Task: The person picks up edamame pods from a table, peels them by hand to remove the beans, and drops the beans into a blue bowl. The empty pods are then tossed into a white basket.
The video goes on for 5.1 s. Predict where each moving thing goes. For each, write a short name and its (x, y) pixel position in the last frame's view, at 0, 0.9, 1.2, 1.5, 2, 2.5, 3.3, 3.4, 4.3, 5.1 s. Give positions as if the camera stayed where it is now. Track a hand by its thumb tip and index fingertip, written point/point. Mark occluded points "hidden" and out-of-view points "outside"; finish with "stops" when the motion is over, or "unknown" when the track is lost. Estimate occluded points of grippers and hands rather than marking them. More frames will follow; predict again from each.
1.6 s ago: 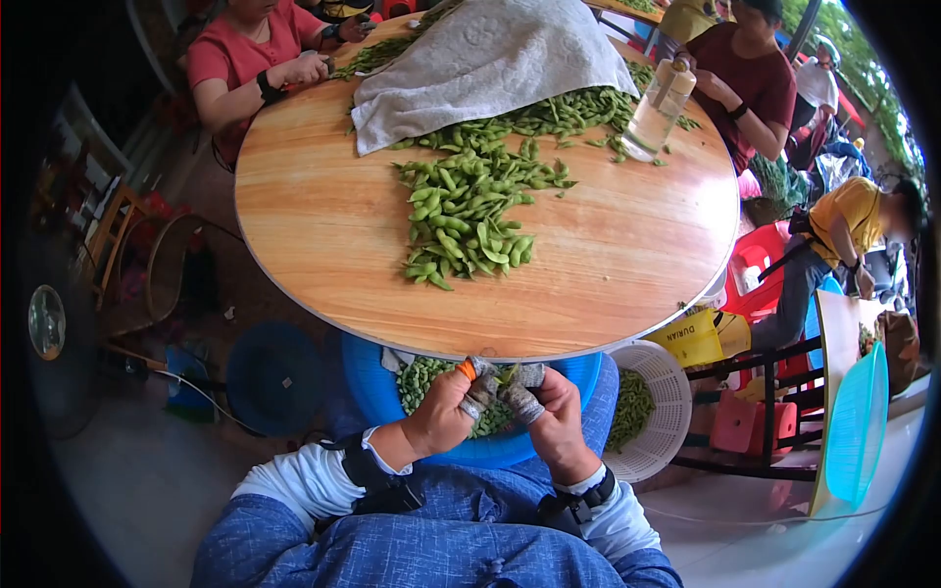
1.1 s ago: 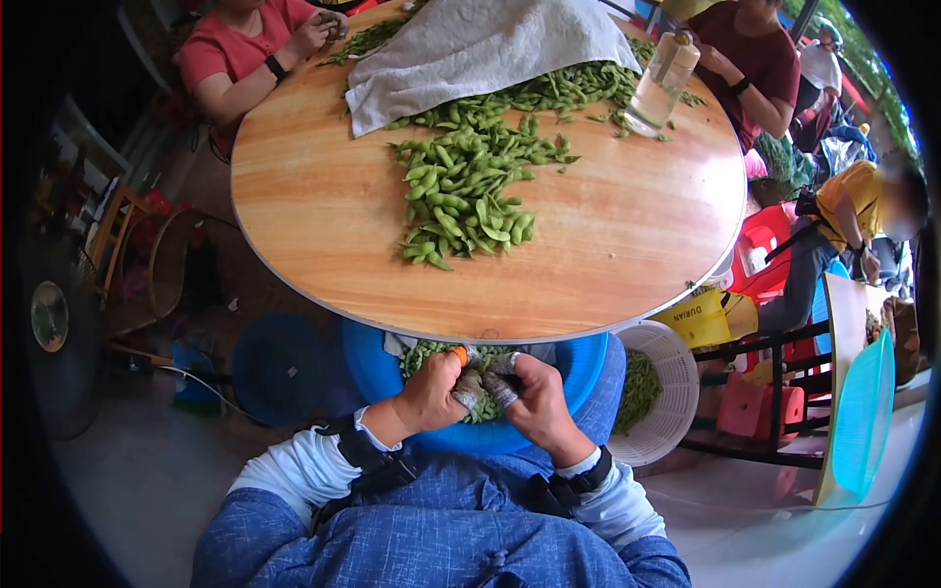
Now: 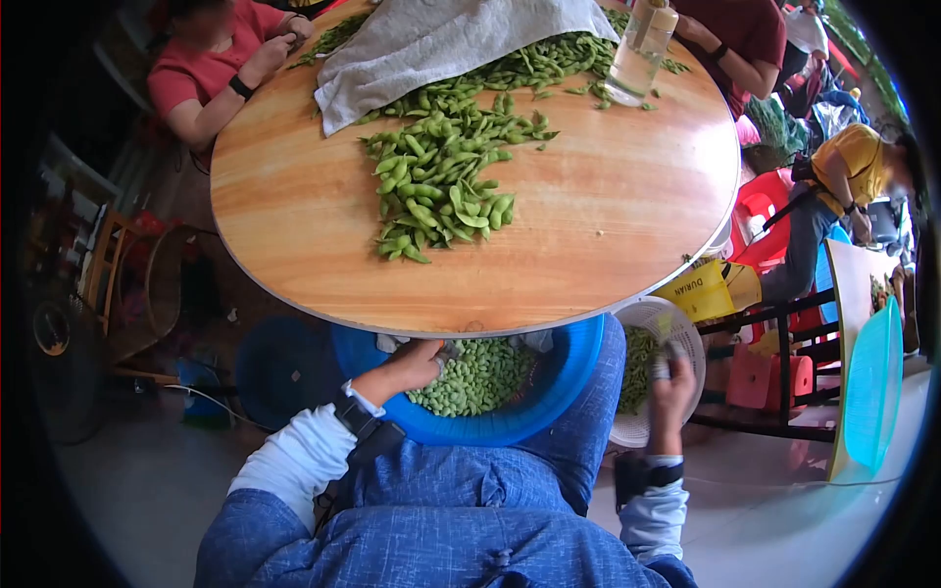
green edamame pod: hidden hidden hidden (450, 381) (438, 377) (442, 373) (455, 370) (455, 377) hidden (604, 364)
left hand: (444, 362)/(452, 351) (453, 356)/(466, 335) (445, 345)/(451, 344) (439, 384)/(447, 374) (428, 389)/(441, 358) (437, 391)/(445, 367) (442, 381)/(446, 375) (442, 387)/(446, 383) (449, 396)/(451, 377) (393, 185)/(383, 171)
right hand: (656, 359)/(663, 344) (569, 378)/(571, 362) (548, 376)/(542, 366) (474, 390)/(469, 388) (449, 389)/(443, 382) (444, 381)/(438, 373) (457, 389)/(454, 380) (458, 392)/(457, 389) (499, 382)/(493, 375) (598, 375)/(591, 366)

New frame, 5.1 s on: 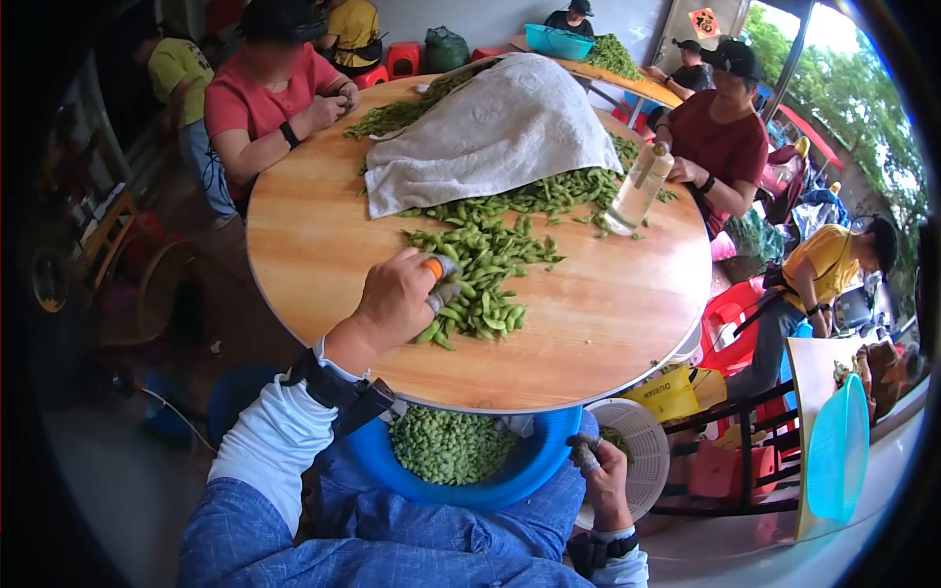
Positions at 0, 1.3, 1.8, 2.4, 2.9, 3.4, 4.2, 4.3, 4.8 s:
left hand: (454, 287)/(447, 274) (486, 438)/(488, 434) (489, 444)/(489, 438) (486, 451)/(482, 443) (493, 451)/(502, 442) (468, 451)/(476, 438) (484, 457)/(484, 441) (486, 452)/(487, 440) (488, 451)/(491, 437)
right hand: (579, 449)/(573, 442) (512, 442)/(501, 432) (509, 447)/(499, 439) (508, 445)/(499, 436) (516, 437)/(505, 426) (512, 448)/(501, 433) (504, 447)/(494, 434) (503, 447)/(492, 434) (492, 453)/(485, 438)

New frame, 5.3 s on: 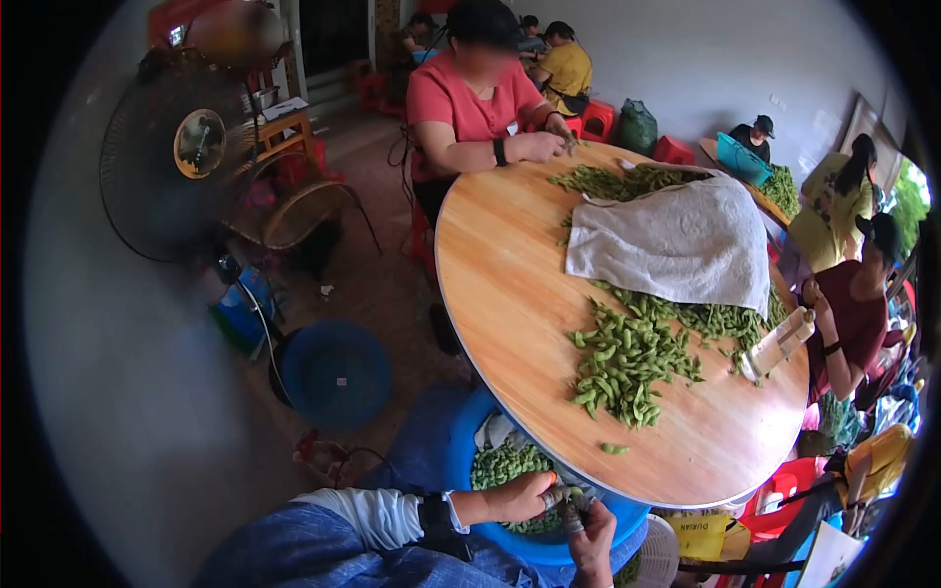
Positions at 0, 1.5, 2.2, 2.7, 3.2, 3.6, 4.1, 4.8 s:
green edamame pod: (573, 492) (576, 499) (573, 501) (614, 549) (642, 581) hidden hidden hidden
left hand: (566, 491)/(555, 496) (561, 501)/(567, 492) (561, 500)/(569, 493) (560, 501)/(562, 494) (592, 496)/(604, 482) (614, 466)/(616, 459) (598, 499)/(617, 489) (563, 512)/(573, 508)
right hand: (564, 508)/(565, 498) (580, 508)/(576, 504) (575, 509)/(572, 505) (565, 517)/(567, 510) (650, 577)/(649, 572) (642, 520)/(638, 507) (629, 507)/(627, 495) (628, 545)/(626, 539)

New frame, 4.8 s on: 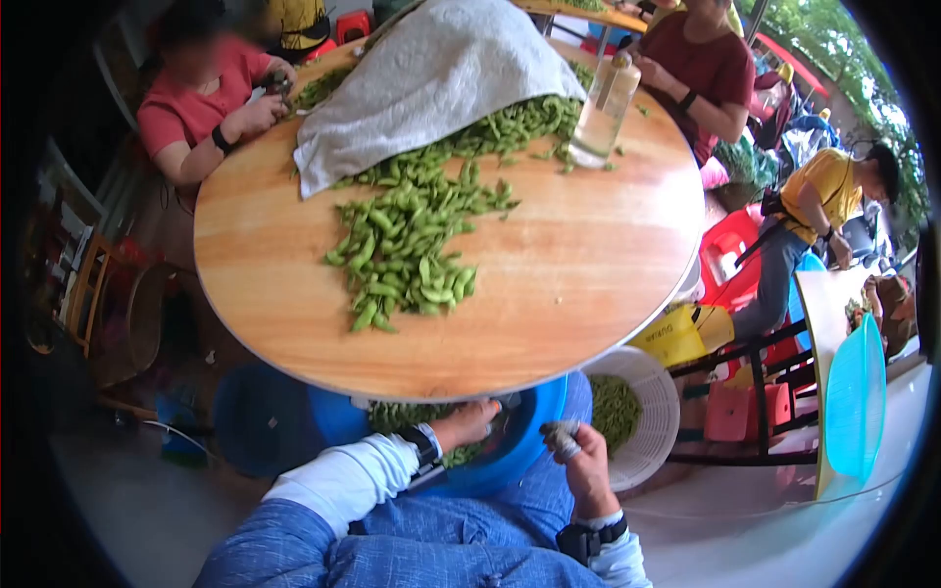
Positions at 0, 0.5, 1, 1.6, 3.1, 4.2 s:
left hand: (484, 420)/(491, 410) (479, 424)/(484, 407) (447, 426)/(449, 411) (395, 458)/(395, 447) (404, 429)/(418, 443) (412, 425)/(423, 437)
right hand: (555, 435)/(548, 429) (528, 441)/(522, 430) (468, 434)/(462, 428) (442, 455)/(435, 448) (439, 444)/(429, 429) (436, 453)/(432, 438)

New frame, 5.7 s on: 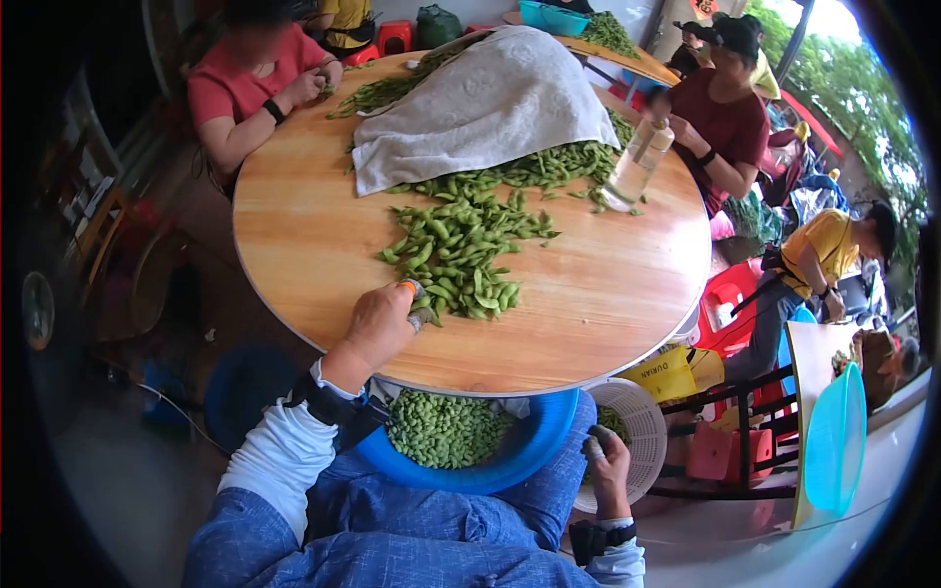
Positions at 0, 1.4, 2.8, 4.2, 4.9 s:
left hand: (424, 312)/(415, 298) (488, 426)/(480, 418) (471, 436)/(466, 425) (493, 435)/(498, 439) (485, 439)/(490, 442)
right hand: (589, 441)/(590, 430) (506, 427)/(497, 419) (494, 446)/(497, 436) (504, 438)/(495, 430) (495, 437)/(488, 428)

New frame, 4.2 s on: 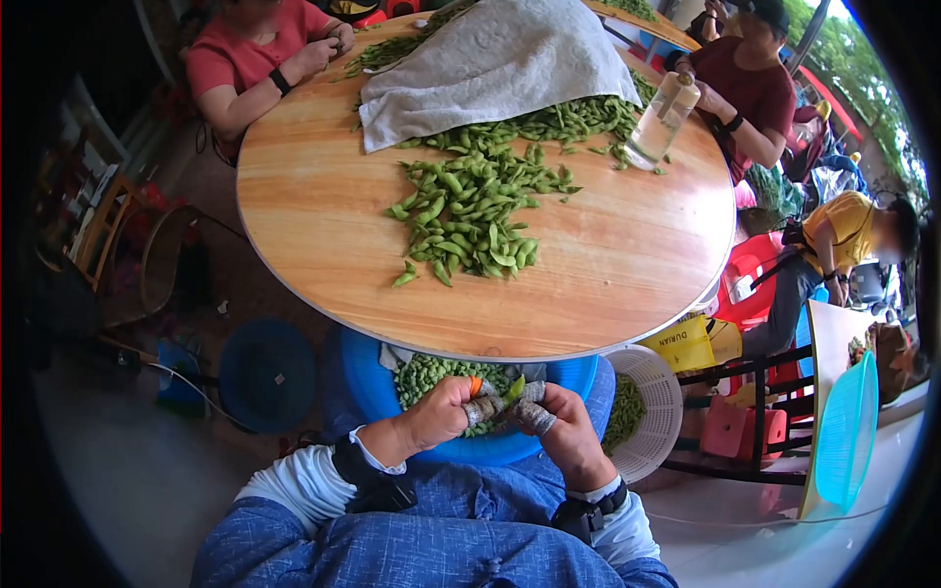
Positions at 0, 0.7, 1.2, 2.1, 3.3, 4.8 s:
green edamame pod: (404, 276) (404, 276) (404, 276) (403, 271) hidden (501, 392)
left hand: (508, 405)/(513, 410) (499, 410)/(505, 412) (496, 393)/(509, 386) (417, 275)/(411, 252) (490, 391)/(489, 401) (494, 394)/(493, 396)
right hand: (520, 409)/(510, 399) (509, 407)/(502, 397) (509, 409)/(504, 392) (632, 415)/(629, 407) (521, 419)/(521, 413) (507, 398)/(501, 392)

